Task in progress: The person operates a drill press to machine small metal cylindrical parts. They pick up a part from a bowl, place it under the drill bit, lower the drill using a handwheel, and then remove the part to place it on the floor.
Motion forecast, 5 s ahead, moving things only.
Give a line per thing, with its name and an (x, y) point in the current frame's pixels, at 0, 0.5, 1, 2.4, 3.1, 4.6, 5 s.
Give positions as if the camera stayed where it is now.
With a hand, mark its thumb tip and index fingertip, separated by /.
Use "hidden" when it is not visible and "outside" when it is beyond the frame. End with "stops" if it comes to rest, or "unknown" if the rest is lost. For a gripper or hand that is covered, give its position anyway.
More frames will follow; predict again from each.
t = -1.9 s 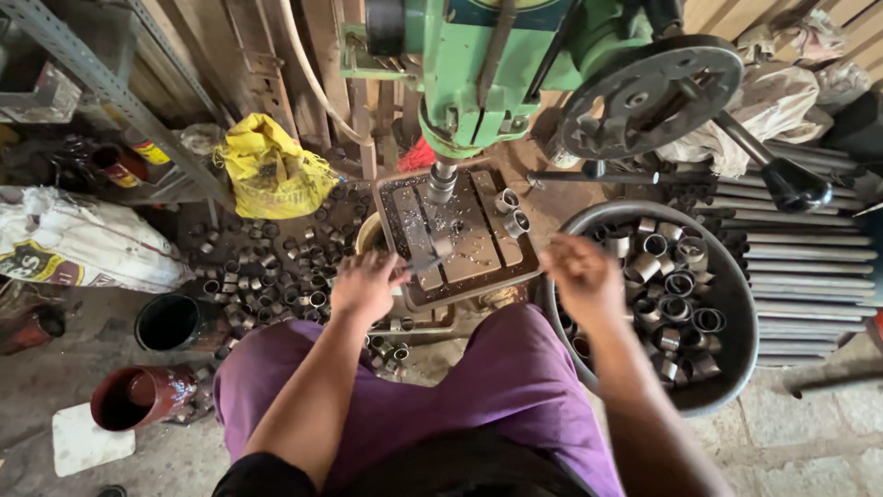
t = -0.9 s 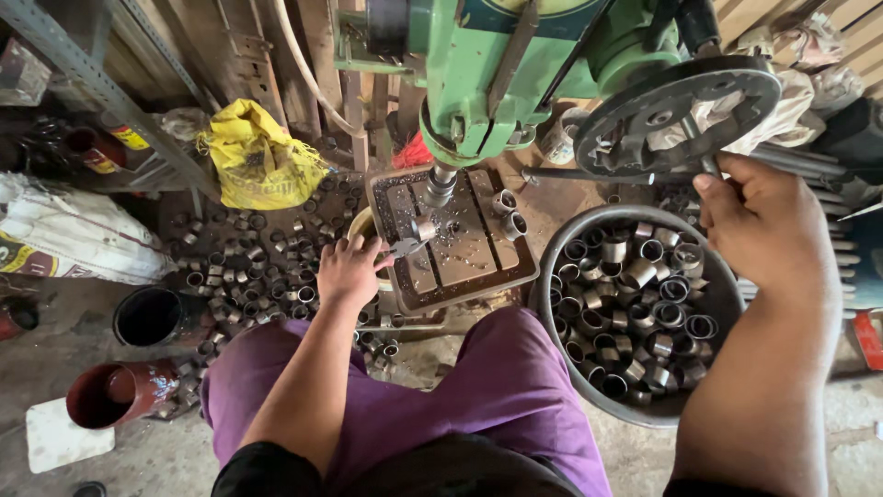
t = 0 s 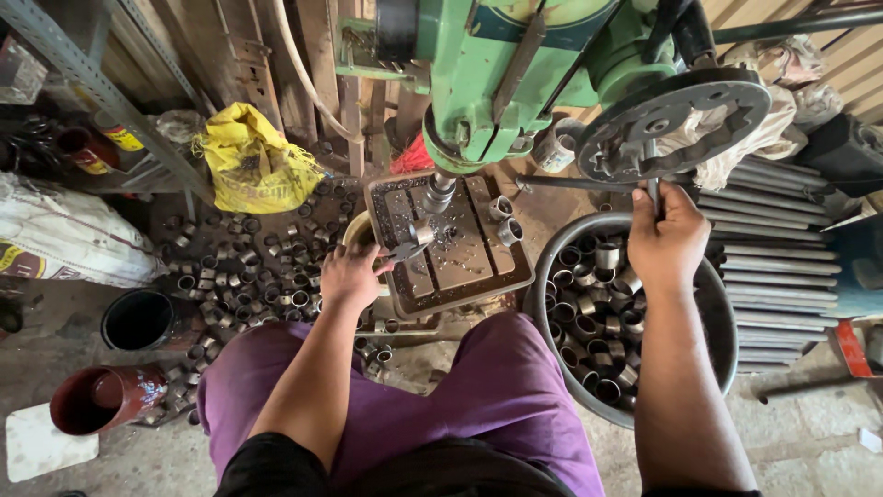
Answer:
metal pliers with red handles: (400, 253) (401, 255) (400, 253) (399, 255) (398, 250) (323, 273) (299, 274)
short steel sleeve: (422, 232) (424, 234) (424, 233) (423, 234) (422, 230) (347, 244) hidden
left hand: (393, 263)/(379, 253) (394, 265)/(378, 256) (392, 265)/(377, 256) (390, 262)/(375, 249) (388, 260)/(376, 249) (315, 291)/(306, 287) (301, 298)/(293, 274)
right hand: (640, 191)/(644, 187) (633, 189)/(639, 186) (626, 182)/(628, 186) (692, 170)/(687, 171) (646, 189)/(649, 199) (578, 331)/(585, 322) (602, 322)/(601, 318)

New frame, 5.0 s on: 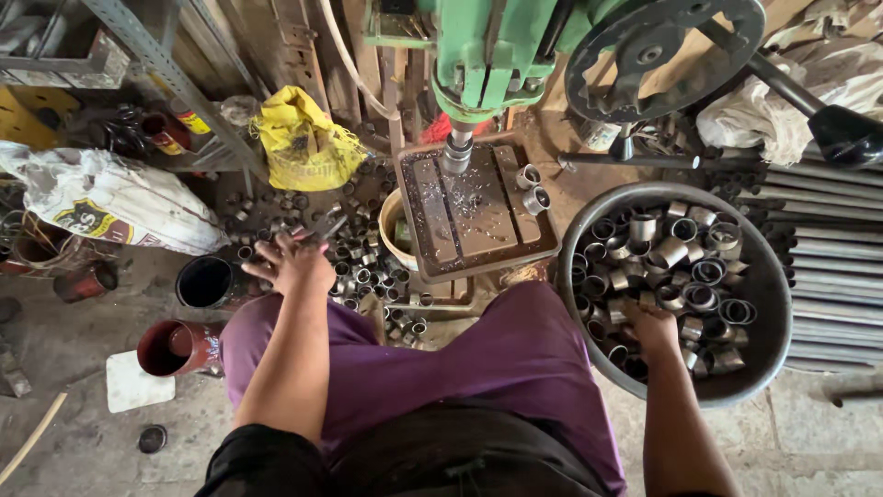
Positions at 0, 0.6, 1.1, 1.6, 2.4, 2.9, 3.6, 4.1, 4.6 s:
metal pliers with red handles: (324, 237) (461, 268) (461, 264) (420, 234) (422, 222) stops
black drill press handwheel with levers: (661, 55) (661, 55) (661, 55) (661, 55) (687, 77) (685, 79) (685, 80) (683, 80) (692, 81)
short steel sleeve: hidden (514, 261) (501, 255) (444, 216) (445, 202) stops
left hand: (325, 259)/(320, 238) (433, 279)/(451, 272) (433, 278)/(445, 272) (411, 244)/(399, 231) (414, 230)/(401, 222) stops
right hand: (624, 303)/(624, 299) (530, 251)/(524, 255) (515, 242)/(527, 261) (618, 215)/(621, 199) (674, 162)/(677, 159) (656, 158)/(651, 159) (693, 154)/(682, 162) (655, 151)/(659, 169) (653, 152)/(659, 170)

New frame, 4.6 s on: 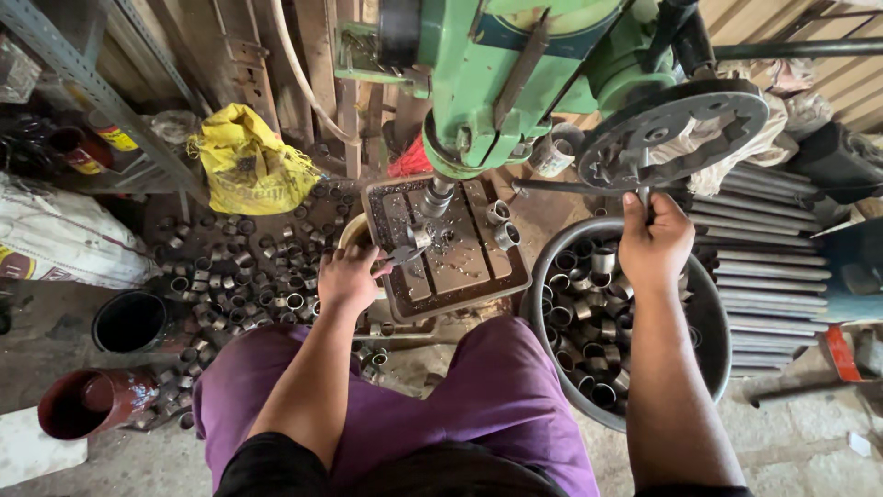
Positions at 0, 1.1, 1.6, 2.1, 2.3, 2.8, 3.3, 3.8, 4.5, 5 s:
metal pliers with red handles: (399, 257) (399, 257) (396, 257) (398, 258) (397, 258) (397, 260) (391, 254) (396, 255) (370, 246) (311, 273)
short steel sleeve: (421, 236) (420, 236) (417, 237) (420, 237) (419, 237) (419, 240) (416, 235) (419, 235) (395, 225) hidden
left hand: (390, 267)/(376, 256) (391, 268)/(377, 255) (386, 266)/(373, 258) (387, 267)/(374, 257) (387, 270)/(373, 258) (384, 269)/(372, 256) (382, 266)/(368, 254) (382, 266)/(375, 254) (342, 279)/(341, 265) (311, 306)/(288, 275)
right hand: (629, 195)/(634, 212) (632, 182)/(618, 207) (624, 183)/(610, 211) (670, 61)/(652, 48) (710, 18)/outside (654, 211)/(651, 215) (641, 206)/(642, 215) (735, 238)/(838, 218) (723, 326)/(741, 318) (659, 341)/(663, 318)

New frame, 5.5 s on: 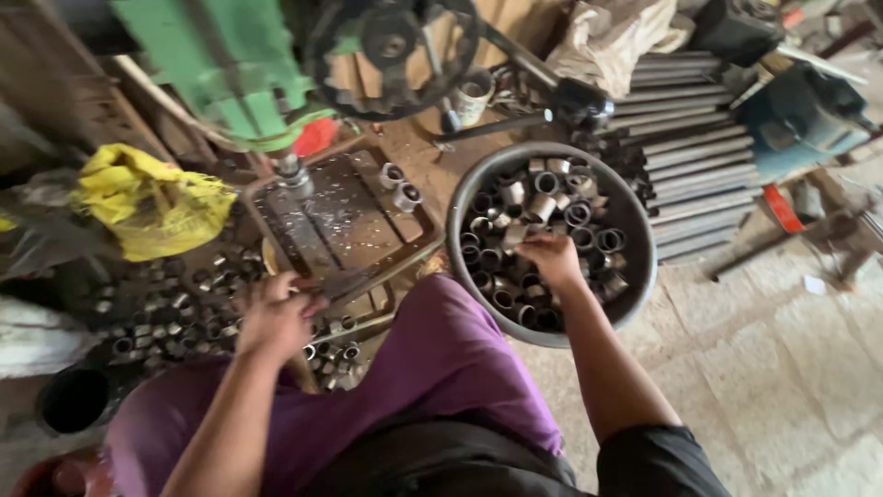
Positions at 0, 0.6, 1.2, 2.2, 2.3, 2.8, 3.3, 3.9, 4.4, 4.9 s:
metal pliers with red handles: (335, 287) (345, 296) (330, 295) (297, 264) (297, 264) (293, 262) (296, 261) stops
black drill press handwheel with levers: (395, 47) (395, 47) (395, 47) (467, 75) (464, 76) (452, 74) (456, 76) (466, 73) (468, 73) (475, 74)
short steel sleeve: (515, 237) (388, 268) (351, 268) (315, 240) stops
left hand: (308, 312)/(322, 304) (321, 318)/(332, 306) (302, 313)/(293, 300) (290, 278)/(275, 271) (289, 277)/(274, 271) (286, 275)/(272, 269) (289, 276)/(275, 267) stops
right hand: (520, 249)/(522, 242) (392, 259)/(397, 265) (382, 252)/(386, 262) (490, 142)/(488, 149) (500, 138)/(501, 150) (492, 131)/(500, 153) (473, 147)/(477, 150) (472, 143)/(477, 145) (468, 143)/(468, 140) (469, 142)/(469, 135)

